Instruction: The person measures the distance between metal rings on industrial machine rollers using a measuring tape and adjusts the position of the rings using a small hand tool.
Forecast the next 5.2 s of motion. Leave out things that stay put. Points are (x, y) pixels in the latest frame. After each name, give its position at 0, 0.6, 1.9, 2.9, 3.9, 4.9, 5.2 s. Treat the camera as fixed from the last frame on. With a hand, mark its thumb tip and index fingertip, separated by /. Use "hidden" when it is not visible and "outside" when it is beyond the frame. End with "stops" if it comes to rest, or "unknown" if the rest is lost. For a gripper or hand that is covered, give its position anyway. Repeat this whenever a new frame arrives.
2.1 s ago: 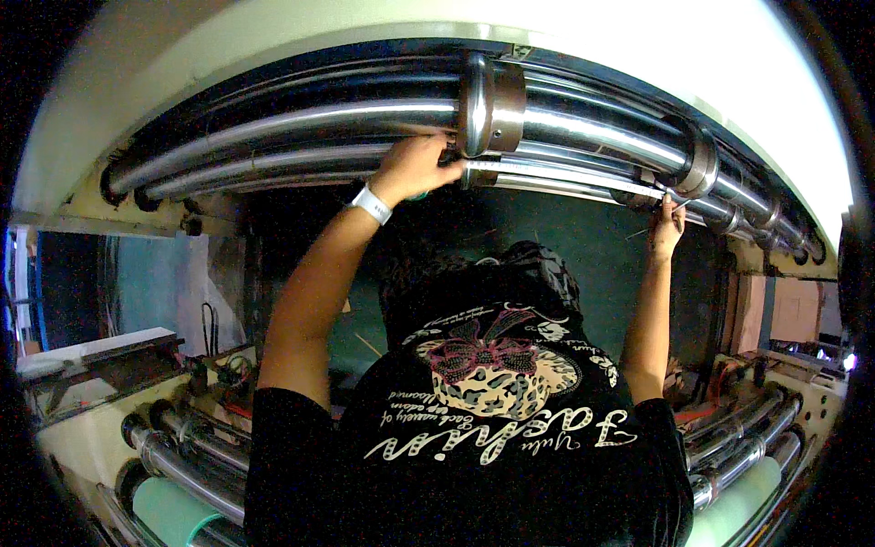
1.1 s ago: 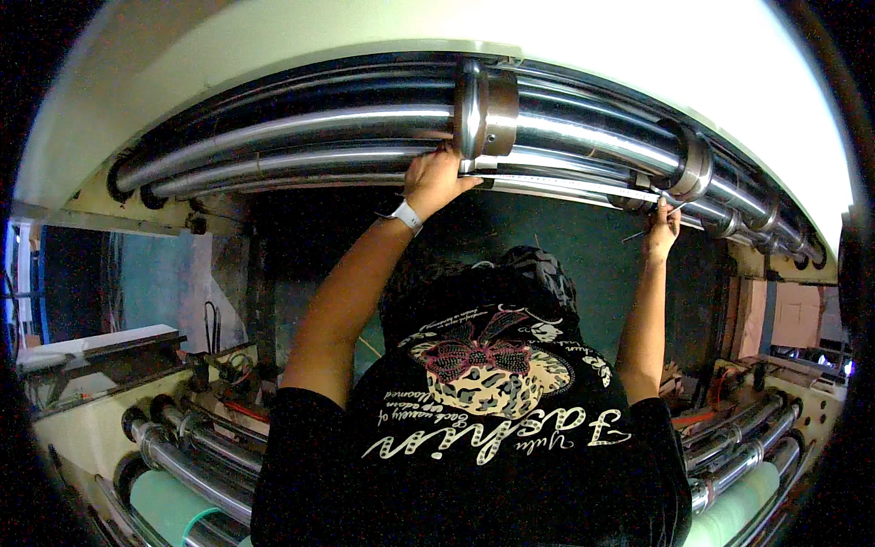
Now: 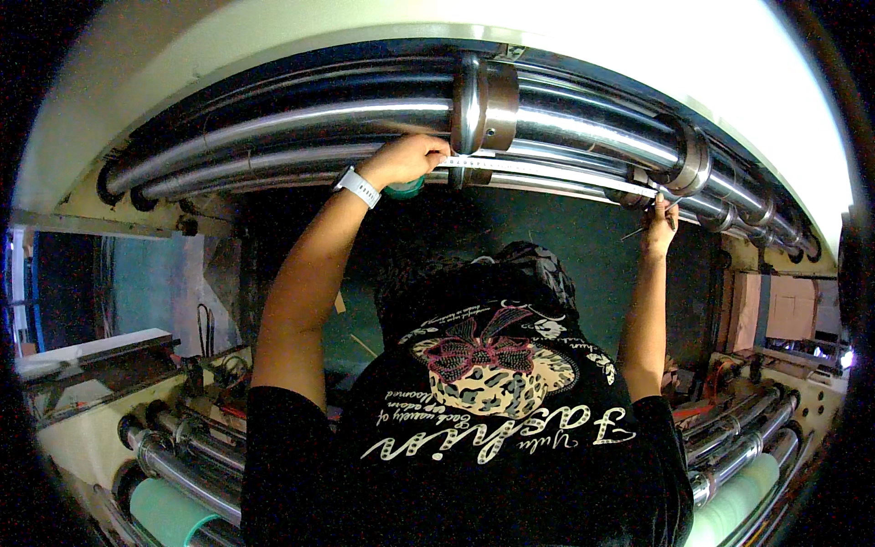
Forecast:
green measuring tape: (533, 170) (549, 178) (532, 168) (547, 176) (548, 173) (532, 167) (535, 167)
left hand: (445, 161)/(445, 160) (474, 180)/(453, 157) (448, 158)/(446, 158) (470, 181)/(444, 149) (479, 176)/(455, 155) (447, 158)/(445, 157) (448, 158)/(447, 158)

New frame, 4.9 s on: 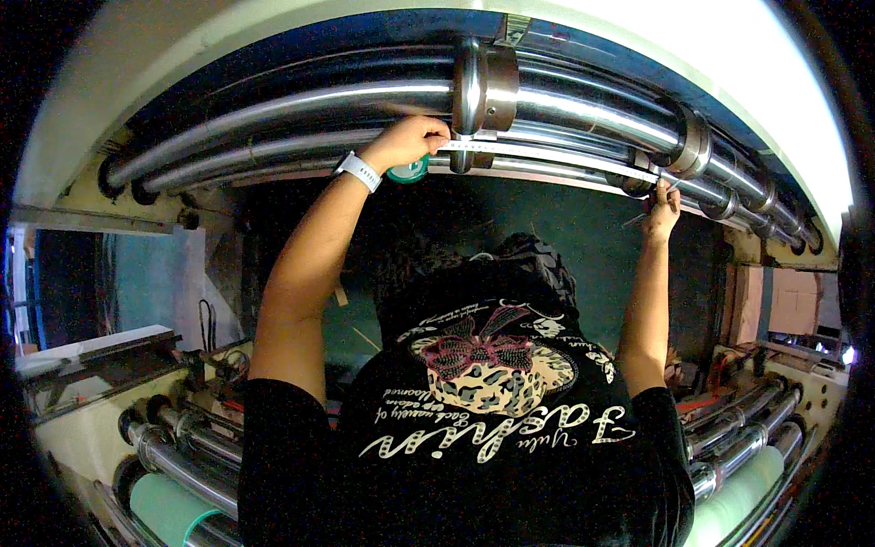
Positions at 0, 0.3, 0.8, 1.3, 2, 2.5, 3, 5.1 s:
green measuring tape: (533, 153) (536, 153) (534, 152) (537, 157) (530, 157) (537, 157) (531, 156) (339, 290)
metal hex key: (655, 206) (654, 205) (653, 205) (649, 208) (655, 204) (657, 207) (657, 199) (486, 192)
left hand: (448, 143)/(446, 143) (449, 144)/(447, 144) (449, 143)/(447, 143) (443, 143)/(444, 141) (446, 148)/(446, 146) (451, 147)/(449, 145) (445, 148)/(446, 148) (286, 299)/(287, 292)
right hand: (660, 180)/(659, 184) (662, 180)/(660, 185) (662, 181)/(660, 186) (659, 178)/(658, 184) (663, 179)/(662, 187) (668, 180)/(665, 187) (663, 173)/(662, 183) (486, 183)/(491, 194)

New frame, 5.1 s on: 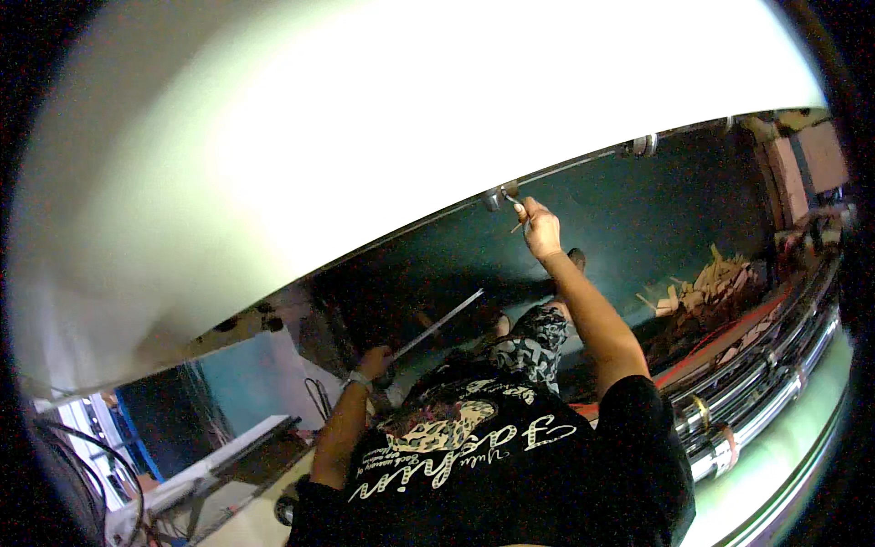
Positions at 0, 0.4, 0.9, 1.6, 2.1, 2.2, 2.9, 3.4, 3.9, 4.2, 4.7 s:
green measuring tape: (431, 330) (436, 334) (505, 272) (589, 220) (608, 219) (604, 221) (572, 235) (591, 213) (676, 144) (688, 114) (685, 111)
metal hex key: (520, 213) (518, 215) (618, 222) (729, 159) (711, 128) (714, 125) (706, 127) (703, 125) (734, 124) (736, 109) (738, 105)
metal roller ring: (754, 97) (754, 97) (754, 97) (754, 97) (754, 97) (754, 97) (754, 97) (742, 90) (772, 92) stops
left hand: (390, 355)/(388, 349) (389, 355)/(386, 353) (465, 305)/(462, 309) (551, 250)/(546, 251) (559, 249)/(553, 241) (561, 247)/(556, 238) (534, 253)/(532, 243) (538, 266)/(543, 253) (598, 200)/(597, 190) (640, 139)/(633, 136) (644, 133)/(634, 130)
right hand: (516, 206)/(524, 211) (502, 207)/(508, 214) (619, 216)/(611, 222) (737, 146)/(730, 147) (719, 122)/(713, 121) (719, 120)/(714, 120) (719, 113)/(716, 113) (702, 114)/(694, 119) (730, 118)/(730, 124) (725, 97)/(726, 100) (726, 93)/(726, 98)

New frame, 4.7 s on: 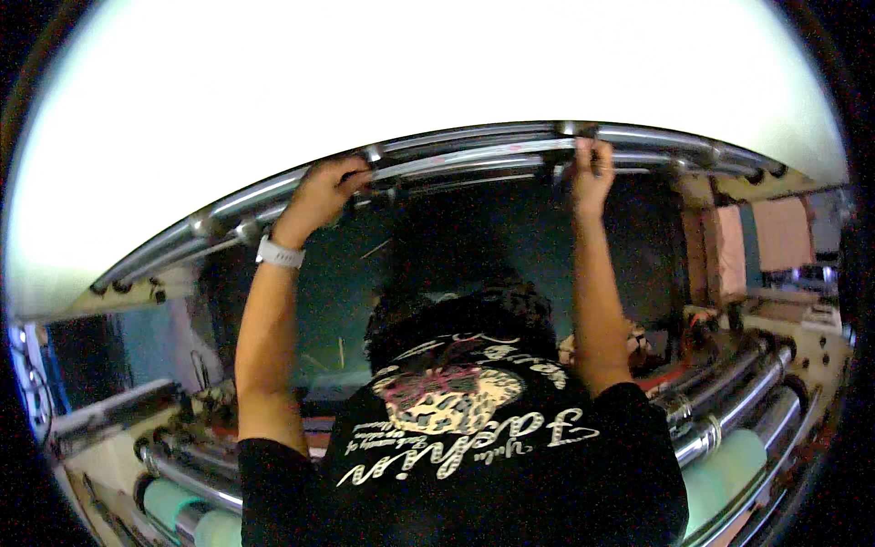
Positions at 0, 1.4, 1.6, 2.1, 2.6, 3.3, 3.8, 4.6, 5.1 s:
green measuring tape: (468, 156) (465, 140) (471, 141) (475, 143) (475, 141) (474, 137) (477, 139) stops
metal hex key: (595, 159) (607, 152) (564, 203) (564, 190) (564, 189) (600, 156) (601, 167) (544, 200) (569, 204)
metal roller ring: (577, 130) (577, 130) (594, 133) (610, 136) (603, 136) (597, 126) (597, 126) (602, 140) (604, 138)
left hand: (369, 179)/(366, 174) (358, 157)/(357, 140) (355, 160)/(356, 142) (345, 161)/(347, 145) (350, 160)/(352, 145) (356, 158)/(356, 144) (366, 161)/(365, 148) (353, 159)/(348, 145) (351, 162)/(349, 146)
right hand: (578, 141)/(579, 148) (596, 141)/(596, 138) (579, 160)/(577, 163) (582, 148)/(571, 152) (580, 149)/(571, 156) (588, 139)/(594, 142) (602, 137)/(603, 141) (586, 157)/(567, 158) (592, 159)/(586, 168)

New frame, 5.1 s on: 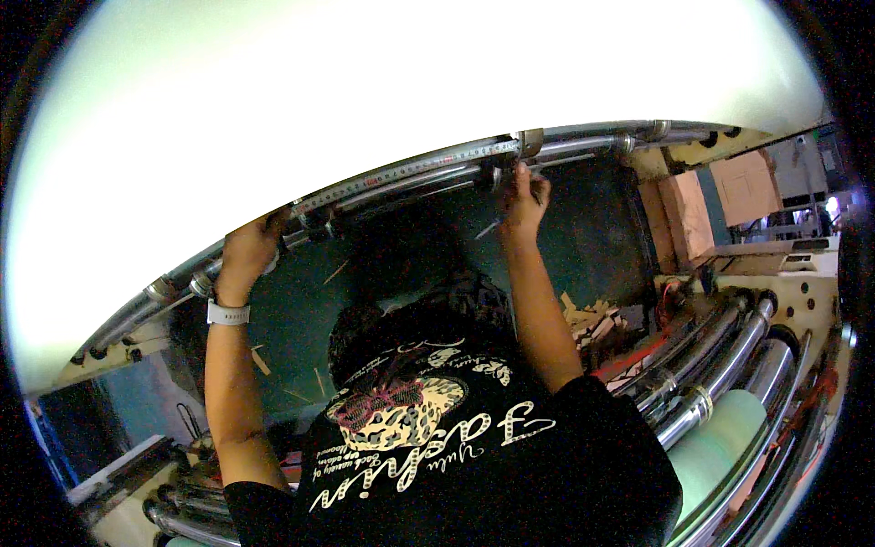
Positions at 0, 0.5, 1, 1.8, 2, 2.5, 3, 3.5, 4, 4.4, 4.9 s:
metal hex key: (506, 213) (548, 152) (549, 153) (554, 156) (554, 156) (535, 186) (492, 204) (493, 204) (532, 199) (554, 167) (558, 156)
left hand: (283, 216)/(280, 201) (295, 214)/(292, 198) (290, 210)/(286, 202) (291, 210)/(286, 200) (291, 208)/(286, 198) (284, 216)/(276, 201) (280, 216)/(274, 205) (281, 216)/(275, 205) (282, 215)/(275, 203) (291, 213)/(284, 193) (297, 204)/(293, 197)
right hand: (522, 163)/(518, 173) (536, 138)/(536, 145) (535, 136)/(537, 144) (538, 137)/(540, 142) (539, 138)/(540, 143) (540, 157)/(541, 162) (529, 154)/(504, 156) (528, 153)/(506, 157) (534, 160)/(535, 168) (539, 143)/(540, 147) (543, 135)/(545, 145)

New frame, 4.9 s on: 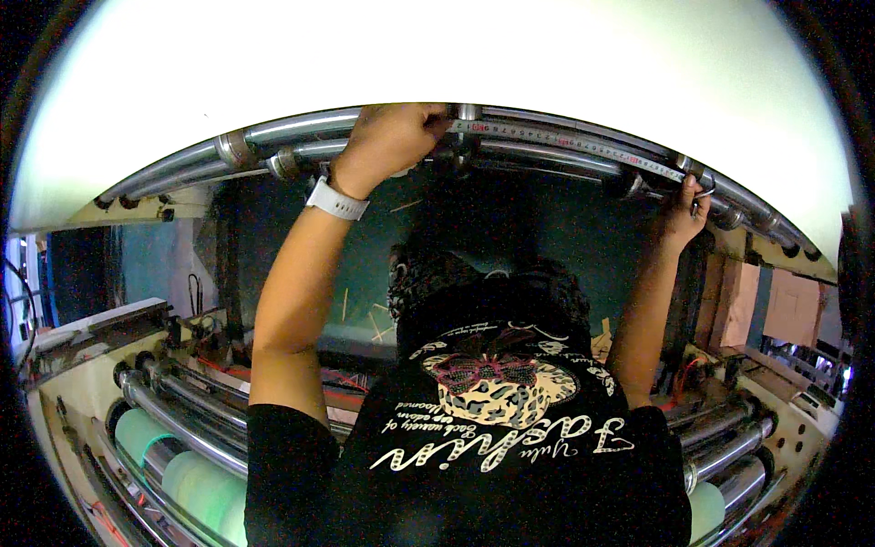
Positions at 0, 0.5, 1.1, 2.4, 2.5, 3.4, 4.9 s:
metal hex key: (694, 202) (696, 202) (610, 225) (615, 211) (615, 212) (690, 200) (611, 213)
left hand: (449, 121)/(444, 112) (448, 121)/(443, 119) (435, 120)/(425, 115) (435, 121)/(424, 119) (435, 121)/(424, 120) (454, 123)/(440, 121) (428, 123)/(421, 117)
right hand: (691, 177)/(688, 186) (692, 178)/(689, 186) (661, 188)/(644, 187) (664, 180)/(650, 179) (665, 180)/(649, 180) (690, 181)/(684, 186) (659, 181)/(645, 179)

